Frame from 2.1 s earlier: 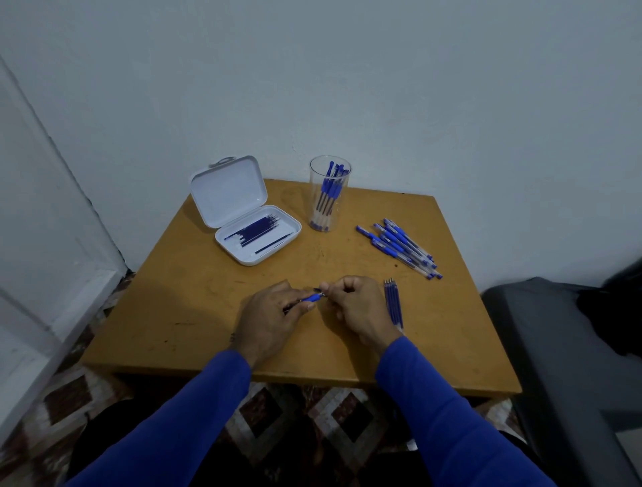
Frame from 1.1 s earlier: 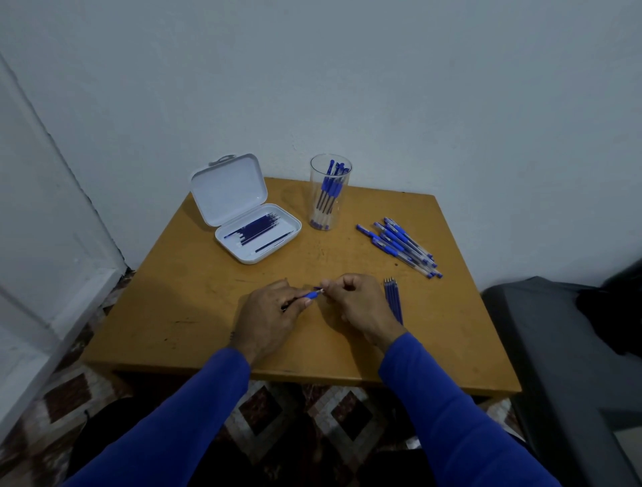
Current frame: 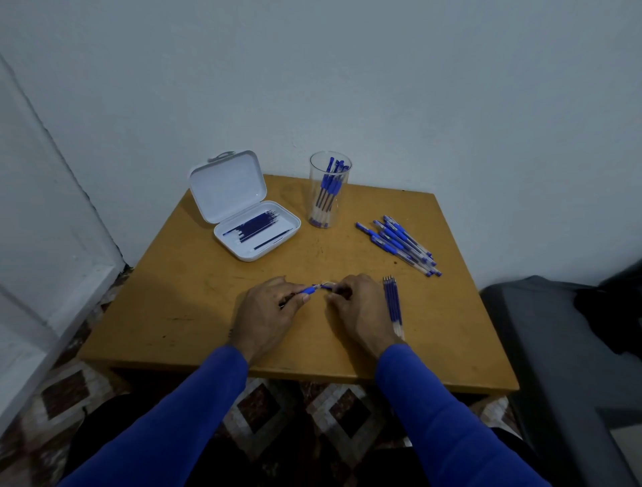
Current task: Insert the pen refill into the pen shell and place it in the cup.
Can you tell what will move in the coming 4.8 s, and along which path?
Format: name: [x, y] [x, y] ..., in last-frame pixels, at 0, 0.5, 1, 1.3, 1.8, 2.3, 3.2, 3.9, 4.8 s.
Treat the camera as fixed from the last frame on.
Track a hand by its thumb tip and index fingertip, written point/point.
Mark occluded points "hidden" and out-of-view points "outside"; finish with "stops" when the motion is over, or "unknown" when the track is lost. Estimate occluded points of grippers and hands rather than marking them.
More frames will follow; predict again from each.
clear pen barrel with blue grip: [299, 294] [299, 294] [299, 291] [298, 291] [298, 292] [304, 295] [317, 292] [317, 292] [219, 261]
blue ink refill: hidden hidden [317, 283] [321, 280] [339, 272] [358, 277] [403, 293] [397, 295] hidden
left hand: [306, 293]/[308, 283] [305, 292]/[306, 282] [305, 290]/[308, 281] [304, 289]/[309, 284] [304, 290]/[310, 283] [309, 293]/[312, 283] [324, 288]/[322, 278] [325, 289]/[323, 278] [223, 257]/[223, 253]
right hand: [331, 291]/[332, 288] [330, 291]/[333, 284] [328, 276]/[322, 278] [337, 269]/[329, 267] [351, 263]/[346, 259] [377, 268]/[372, 274] [399, 286]/[399, 292] [383, 288]/[399, 288] [273, 235]/[266, 236]

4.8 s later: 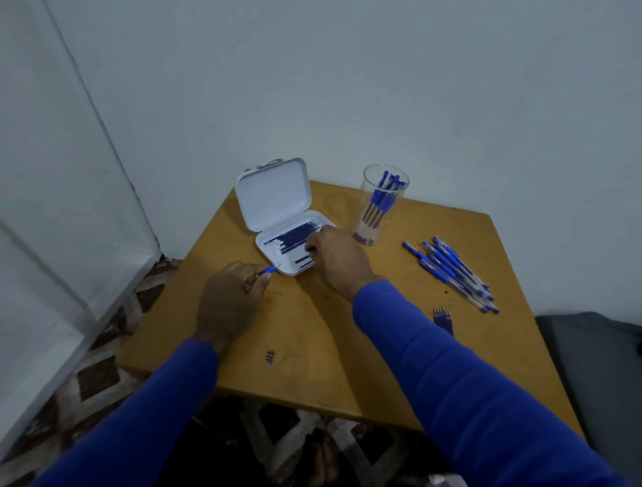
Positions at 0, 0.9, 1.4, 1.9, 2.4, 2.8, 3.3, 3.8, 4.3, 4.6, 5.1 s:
clear pen barrel with blue grip: [261, 274] [253, 272] [276, 291] [334, 318] [354, 325] stops
blue ink refill: [304, 258] [291, 247] [328, 261] [391, 290] [417, 298] [416, 299] [414, 299] [417, 301] [395, 308] [376, 316] [364, 321]
left hand: [266, 272]/[266, 265] [259, 268]/[259, 264] [283, 289]/[284, 282] [343, 319]/[344, 307] [363, 323]/[366, 312] stops
right hand: [318, 251]/[311, 250] [305, 247]/[291, 248] [315, 271]/[304, 271] [385, 290]/[374, 296] [405, 299]/[394, 304] [405, 302]/[394, 304] [403, 301]/[392, 302] [402, 303]/[392, 303] [404, 294]/[399, 302] [387, 302]/[381, 309] [385, 307]/[380, 314]

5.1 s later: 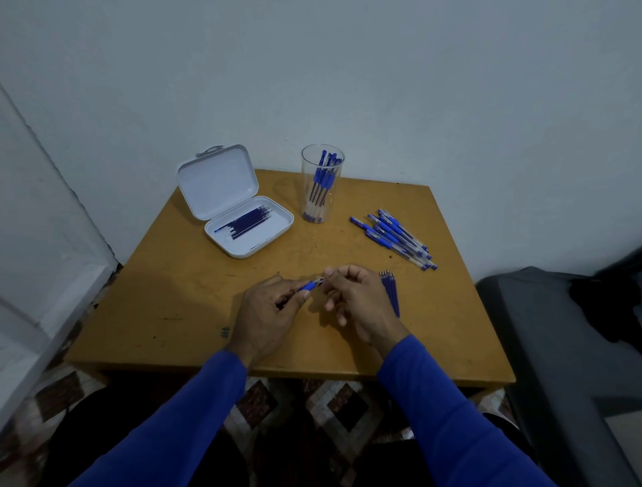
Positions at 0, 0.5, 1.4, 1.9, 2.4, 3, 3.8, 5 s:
clear and blue pen cap: [318, 283] [318, 283] [318, 283] [318, 283] [318, 283] [318, 283] [318, 283] [338, 276]
right hand: [327, 271]/[325, 278] [336, 273]/[332, 272] [337, 276]/[337, 275] [336, 276]/[330, 273] [324, 272]/[325, 289] [324, 280]/[321, 279] [324, 281]/[320, 280] [334, 278]/[335, 273]

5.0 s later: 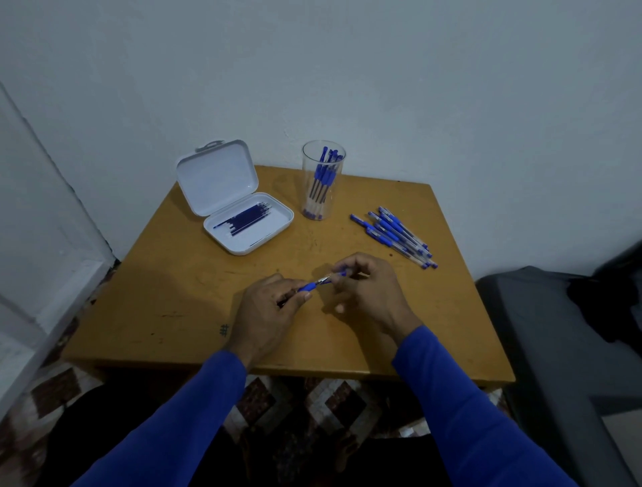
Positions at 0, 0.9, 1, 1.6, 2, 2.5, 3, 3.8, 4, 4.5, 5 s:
clear pen barrel with blue grip: [300, 290] [300, 291] [300, 291] [300, 289] [306, 276] [353, 161] [339, 134] [322, 175] [328, 179] hidden hidden
clear and blue pen cap: [340, 274] [329, 277] [327, 278] [323, 276] [328, 258] [368, 140] [352, 113] [330, 150] hidden hidden hidden
left hand: [307, 290]/[311, 279] [305, 290]/[311, 281] [305, 291]/[311, 280] [304, 288]/[309, 280] [312, 281]/[313, 273] [334, 243]/[326, 227] [335, 245]/[329, 230] [336, 244]/[329, 230] [336, 246]/[332, 230] [360, 251]/[356, 234] [359, 250]/[355, 236]
right hand: [334, 276]/[335, 271] [326, 279]/[328, 271] [326, 279]/[328, 272] [322, 278]/[325, 271] [324, 257]/[330, 245] [365, 146]/[365, 130] [352, 117]/[350, 104] [335, 144]/[330, 144] [357, 150]/[351, 151] [389, 238]/[386, 237] [385, 245]/[385, 240]

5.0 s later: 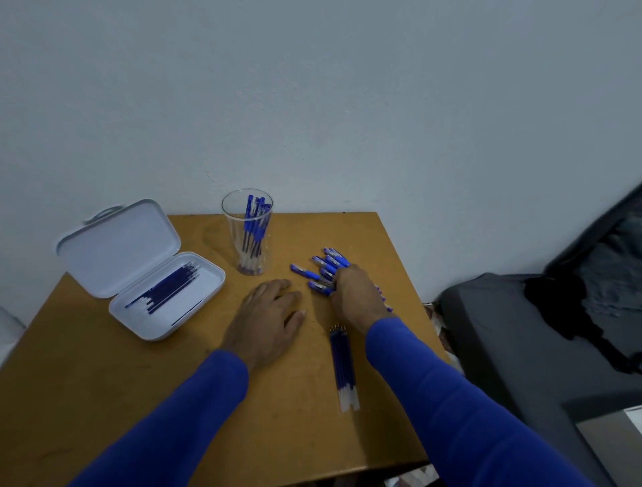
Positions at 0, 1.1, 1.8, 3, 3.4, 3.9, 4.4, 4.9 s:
clear pen barrel with blue grip: [330, 292] [233, 372] [226, 376] [222, 382] [221, 384] stops
clear and blue pen cap: [315, 286] [255, 345] [252, 353] [254, 374] stops
small metal pen tip: hidden hidden hidden [252, 361] [251, 363] [251, 375] [250, 372] [252, 368]
left hand: [304, 308]/[300, 289] [235, 378]/[239, 352] [234, 377]/[239, 377] [233, 381]/[238, 362] [234, 383]/[235, 361] [236, 387]/[240, 367] [235, 387]/[236, 364] [235, 385]/[236, 364]
right hand: [335, 292]/[336, 285] [245, 349]/[250, 345] [245, 356]/[243, 352] [261, 351]/[264, 348] [264, 335]/[265, 357] [251, 364]/[252, 375] [255, 364]/[252, 369] [257, 375]/[249, 355]

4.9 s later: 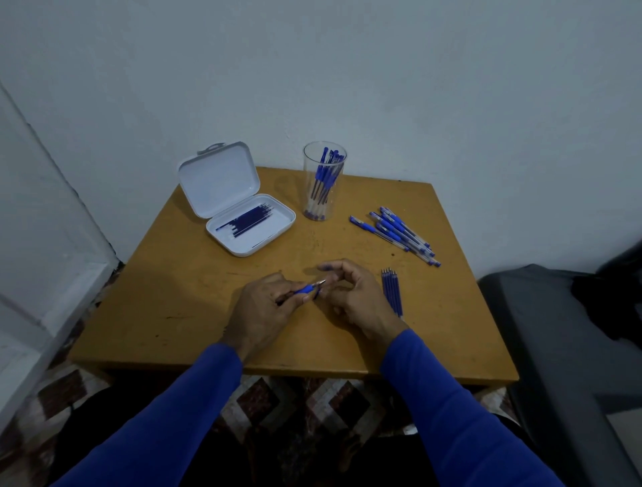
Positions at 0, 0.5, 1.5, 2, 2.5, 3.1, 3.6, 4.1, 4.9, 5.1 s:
clear pen barrel with blue grip: [298, 292] [295, 290] [293, 288] [293, 289] [292, 288] [294, 289] [293, 289] [293, 290] [294, 287] [282, 277]
blue ink refill: hidden hidden [313, 277] [320, 273] [345, 257] [382, 282] [380, 285] [383, 286] hidden hidden
left hand: [306, 293]/[307, 278] [306, 292]/[306, 278] [303, 288]/[304, 274] [302, 288]/[305, 276] [302, 287]/[305, 277] [303, 288]/[304, 277] [302, 289]/[302, 277] [303, 288]/[302, 276] [303, 286]/[304, 275] [292, 275]/[293, 265]
right hand: [324, 289]/[319, 272] [327, 277]/[320, 276] [326, 274]/[320, 277] [331, 265]/[327, 262] [356, 245]/[350, 244] [378, 281]/[383, 275] [376, 281]/[391, 275] [378, 279]/[390, 271] [372, 275]/[379, 272] [343, 266]/[346, 260]

